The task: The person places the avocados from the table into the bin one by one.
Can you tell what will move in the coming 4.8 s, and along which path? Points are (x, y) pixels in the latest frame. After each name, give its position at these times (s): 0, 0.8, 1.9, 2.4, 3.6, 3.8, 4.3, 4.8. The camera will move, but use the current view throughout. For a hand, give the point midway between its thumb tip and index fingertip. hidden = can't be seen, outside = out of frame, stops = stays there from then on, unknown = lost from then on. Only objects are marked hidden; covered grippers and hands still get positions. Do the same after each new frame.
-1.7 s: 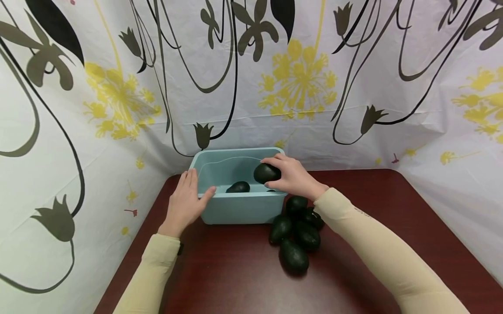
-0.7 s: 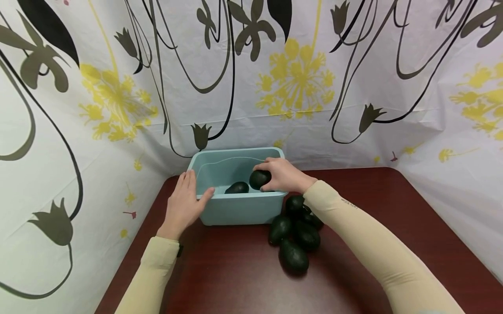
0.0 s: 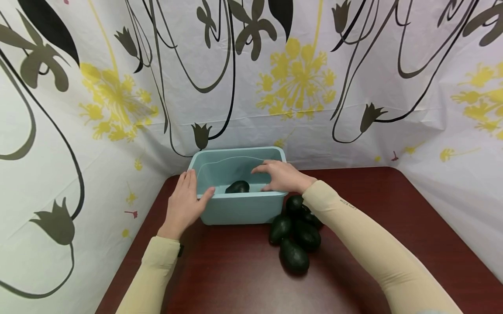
right hand: (260, 183) (262, 176) (275, 181) (285, 193) (295, 240) (294, 245) (294, 251) (293, 255)

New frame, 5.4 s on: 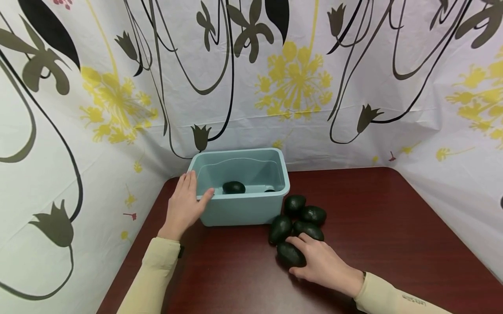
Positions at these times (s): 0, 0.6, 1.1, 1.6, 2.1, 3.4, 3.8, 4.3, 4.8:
dark green avocado: (291, 256) (291, 251) (291, 241) (290, 220) (286, 198) (264, 170) (258, 170) (255, 173) (255, 176)
right hand: (292, 256) (293, 252) (290, 241) (290, 220) (285, 198) (265, 170) (261, 171) (258, 174) (258, 177)

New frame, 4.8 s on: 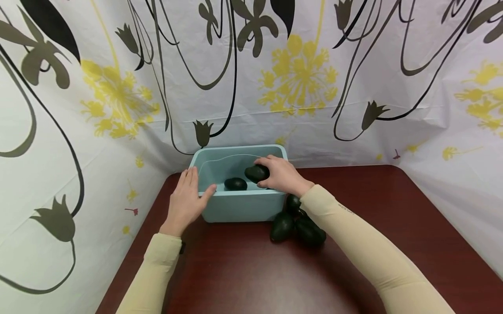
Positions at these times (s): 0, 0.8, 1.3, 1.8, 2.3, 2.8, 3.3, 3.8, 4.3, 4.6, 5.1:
dark green avocado: (257, 174) (256, 186) hidden hidden hidden hidden hidden hidden hidden hidden hidden
right hand: (260, 174) (259, 176) (258, 174) (258, 170) (262, 171) (270, 173) (287, 176) (308, 190) (320, 212) (318, 222) (316, 230)

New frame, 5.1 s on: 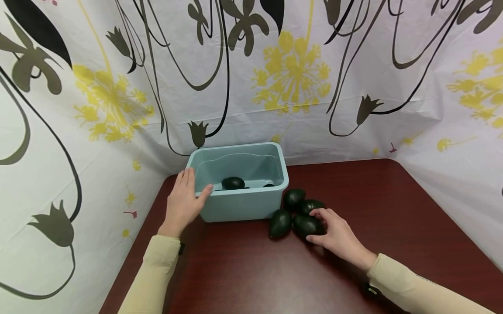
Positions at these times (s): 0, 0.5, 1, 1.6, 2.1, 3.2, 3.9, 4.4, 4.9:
dark green avocado: (308, 228) (308, 228) (311, 227) (313, 223) (314, 215) (306, 186) (294, 167) (283, 161) (270, 161)
right hand: (313, 226) (312, 227) (315, 226) (317, 222) (319, 215) (312, 185) (301, 167) (288, 160) (275, 160)

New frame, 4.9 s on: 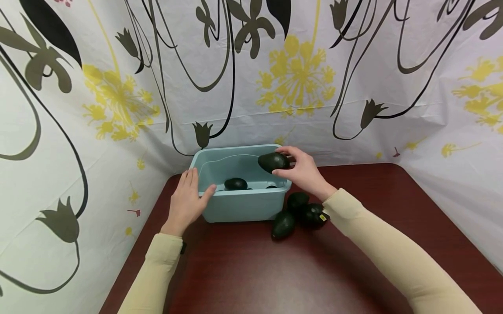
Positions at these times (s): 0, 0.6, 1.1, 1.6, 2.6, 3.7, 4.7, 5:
dark green avocado: (273, 162) (265, 164) (261, 166) (263, 179) (253, 185) stops
right hand: (279, 161) (268, 163) (264, 166) (263, 172) (275, 169) (294, 189) (290, 221) (289, 224)

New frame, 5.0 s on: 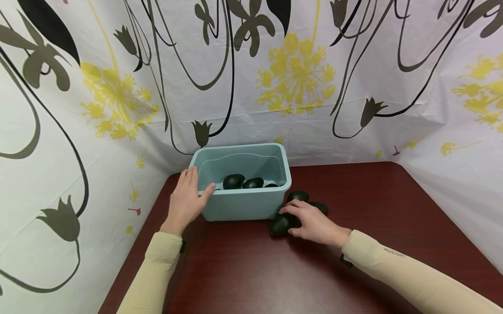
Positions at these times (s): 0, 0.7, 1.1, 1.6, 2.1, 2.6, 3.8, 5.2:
dark green avocado: (282, 225) (279, 229) (281, 229) (284, 226) (284, 222) (282, 218) (264, 186) (239, 152)
right hand: (289, 222) (283, 228) (285, 228) (288, 226) (285, 224) (285, 219) (267, 187) (242, 149)

